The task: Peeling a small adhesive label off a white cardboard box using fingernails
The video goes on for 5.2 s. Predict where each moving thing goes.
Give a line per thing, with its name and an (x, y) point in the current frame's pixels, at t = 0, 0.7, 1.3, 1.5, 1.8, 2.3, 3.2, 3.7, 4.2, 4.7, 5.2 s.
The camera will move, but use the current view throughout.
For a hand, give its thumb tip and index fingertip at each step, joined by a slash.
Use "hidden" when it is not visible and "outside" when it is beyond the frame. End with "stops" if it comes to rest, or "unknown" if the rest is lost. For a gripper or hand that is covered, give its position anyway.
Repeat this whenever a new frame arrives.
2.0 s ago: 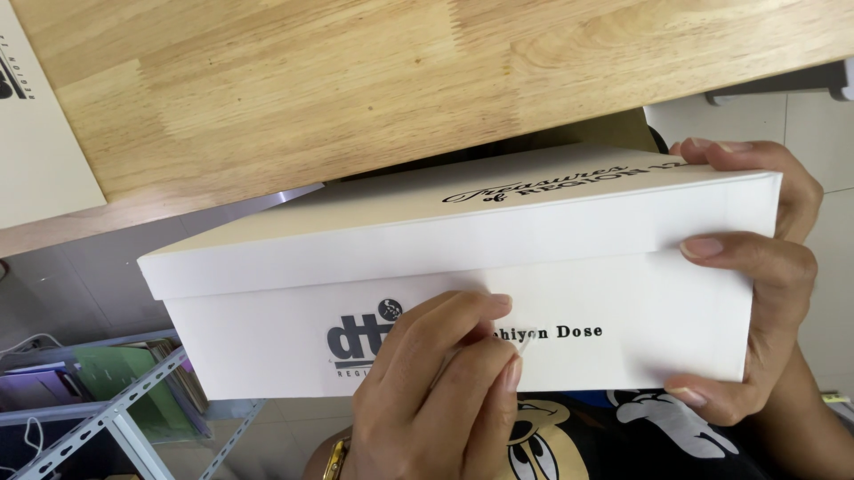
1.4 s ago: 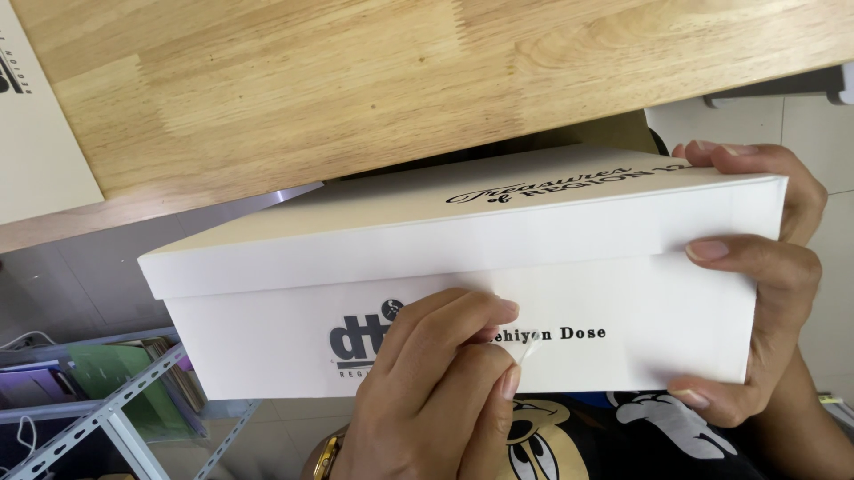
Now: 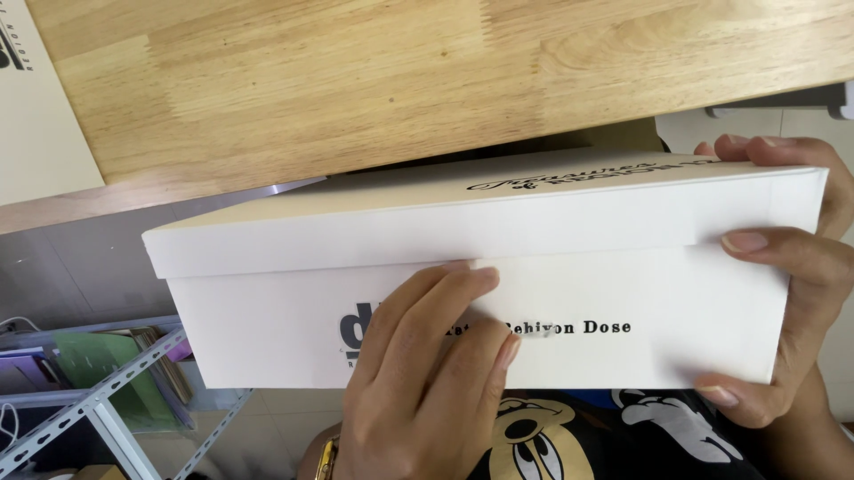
white cardboard box with lid: (487, 271) (483, 270) (473, 269) (469, 269) (469, 270) (463, 269) (460, 271) (459, 270) (446, 277) (441, 288) (439, 290)
small clear adhesive strip: (531, 329) (522, 329) (514, 331) (510, 330) (506, 329) (500, 330) (496, 329) (494, 328) (486, 336) (483, 342) (480, 342)
left hand: (495, 325)/(495, 341) (483, 331)/(473, 359) (474, 320)/(451, 378) (471, 320)/(448, 379) (463, 319)/(443, 373) (450, 320)/(432, 377) (440, 323)/(427, 376) (429, 323)/(424, 375) (429, 329)/(419, 382) (417, 336)/(413, 386) (406, 341)/(412, 390)
right hand: (713, 372)/(741, 249) (709, 375)/(738, 252) (704, 378)/(728, 253) (704, 377)/(730, 255) (702, 377)/(727, 251) (702, 376)/(724, 251) (700, 376)/(723, 249) (697, 374)/(722, 249) (698, 378)/(723, 256) stops

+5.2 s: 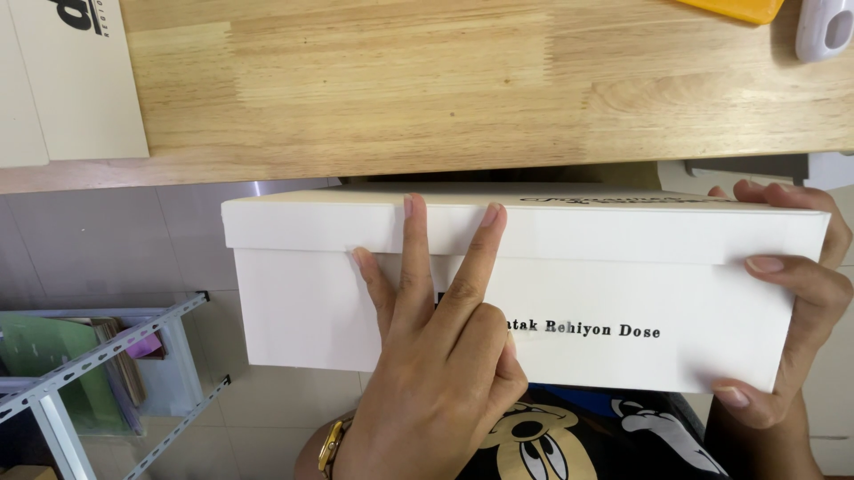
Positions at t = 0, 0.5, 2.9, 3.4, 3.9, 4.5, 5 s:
white cardboard box with lid: (523, 273) (527, 270) (540, 327) (555, 324) (520, 332) (528, 350) (537, 347)
left hand: (470, 324)/(478, 368) (479, 334)/(475, 371) outside (626, 427)/(647, 378) (586, 430)/(609, 416) (491, 409)/(433, 256) (569, 400)/(472, 236)
right hand: (729, 377)/(760, 273) (733, 377)/(765, 273) outside outside outside (851, 84)/outside (698, 472)/(646, 363)

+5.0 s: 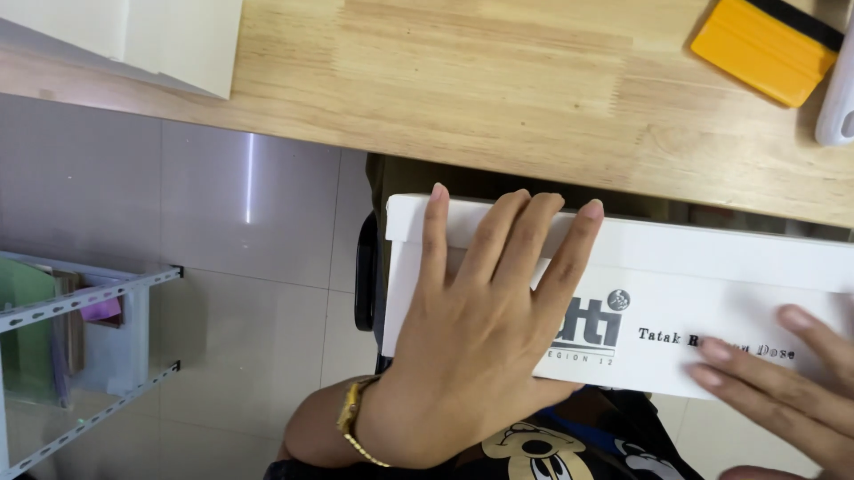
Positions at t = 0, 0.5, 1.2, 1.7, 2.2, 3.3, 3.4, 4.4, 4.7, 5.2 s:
white cardboard box with lid: (634, 304) (651, 298) stops
left hand: (616, 384)/(589, 204) (613, 373)/(623, 236) (649, 286)/(636, 258) (658, 282)/(638, 256) (657, 280)/(638, 259) (647, 283)/(638, 262) stops
right hand: (718, 469)/(691, 358) (760, 445)/(770, 420) (640, 399)/(668, 397) (650, 413)/(681, 410) (648, 399)/(677, 409) (672, 394)/(684, 398) (666, 405)/(677, 404) (664, 386)/(662, 395) (680, 389)/(675, 392) (656, 387)/(662, 392)

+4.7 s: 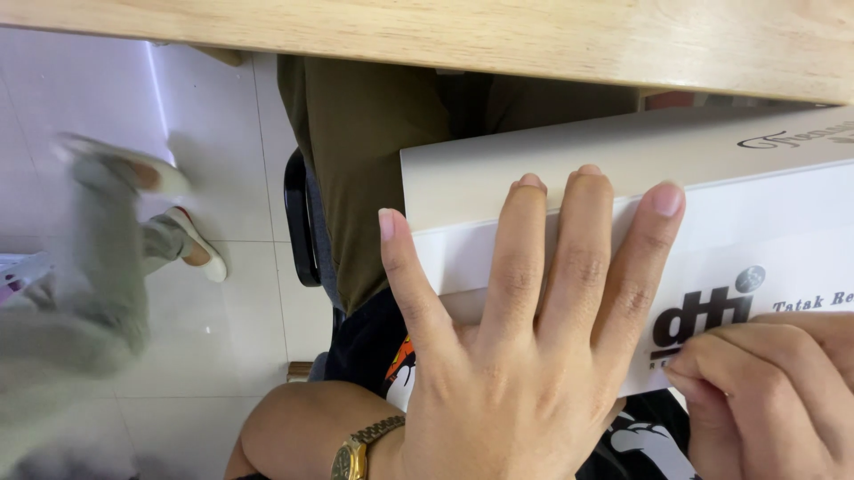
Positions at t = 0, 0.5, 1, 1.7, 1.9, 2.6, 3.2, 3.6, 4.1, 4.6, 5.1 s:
white cardboard box with lid: (689, 252) (689, 252) (687, 252) (683, 254) (684, 257) (686, 253) (686, 254) (681, 255) stops
left hand: (650, 226)/(669, 196) (648, 222)/(667, 193) (643, 217)/(663, 196) (656, 209)/(665, 201) (656, 211)/(664, 204) (658, 206)/(667, 198) (661, 217)/(669, 199) (655, 215)/(658, 202) (670, 199)/(653, 201) (670, 200)/(654, 203) (664, 206)/(661, 200)
right hand: (692, 358)/(680, 355) (657, 352)/(664, 357) (676, 360)/(670, 359) (686, 362)/(676, 361) (689, 363)/(679, 362) (693, 360)/(685, 362) (648, 353)/(675, 350) (673, 356)/(679, 354) (683, 355)/(687, 356) (688, 355)/(689, 356) (691, 363)/(693, 358)

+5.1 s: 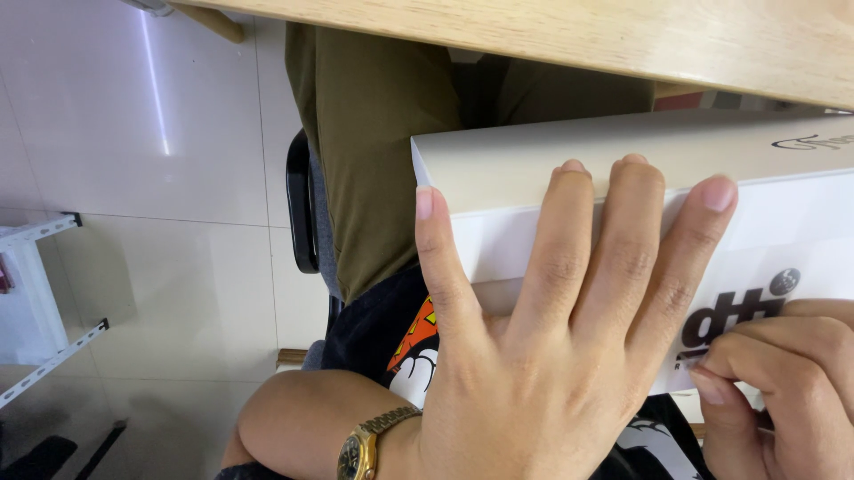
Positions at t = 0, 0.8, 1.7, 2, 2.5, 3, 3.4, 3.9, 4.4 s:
left hand: (696, 202)/(720, 189) (688, 205)/(726, 191) (688, 206)/(723, 191) (687, 210)/(723, 190) (689, 206)/(717, 189) (691, 201)/(723, 191) (691, 205)/(720, 190) (682, 216)/(727, 187) (664, 227)/(725, 186)
right hand: (711, 363)/(710, 358) (682, 352)/(700, 342) (701, 357)/(706, 350) (704, 357)/(708, 351) (710, 352)/(713, 348) (720, 355)/(721, 354) (713, 363)/(728, 360) (672, 336)/(709, 332) (719, 334)/(720, 340)

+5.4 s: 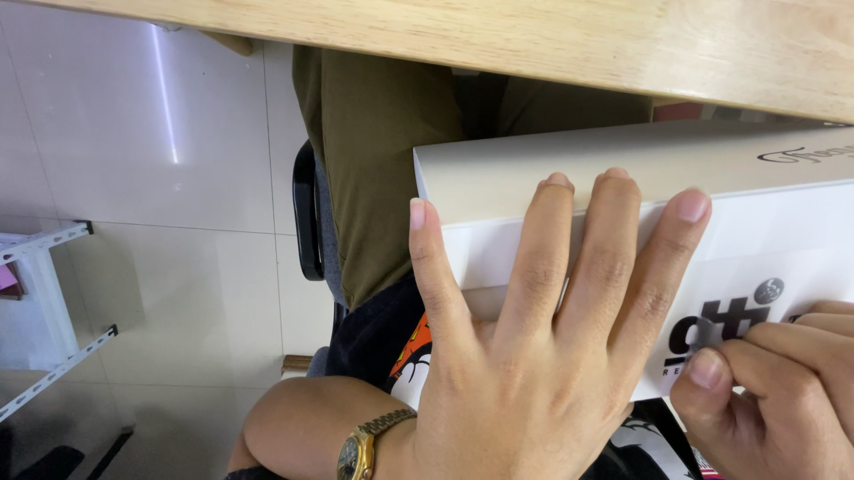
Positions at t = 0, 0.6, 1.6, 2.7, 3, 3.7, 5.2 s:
left hand: (654, 234)/(695, 201) (653, 235)/(690, 200) (656, 230)/(692, 194) (665, 228)/(684, 189) (661, 222)/(683, 189) (657, 225)/(683, 185) (649, 222)/(687, 183)
right hand: (714, 347)/(722, 347) (715, 354)/(723, 351) (725, 356)/(728, 357) (732, 357)/(733, 383) (733, 355)/(734, 346) (738, 342)/(733, 352) (706, 329)/(729, 382)

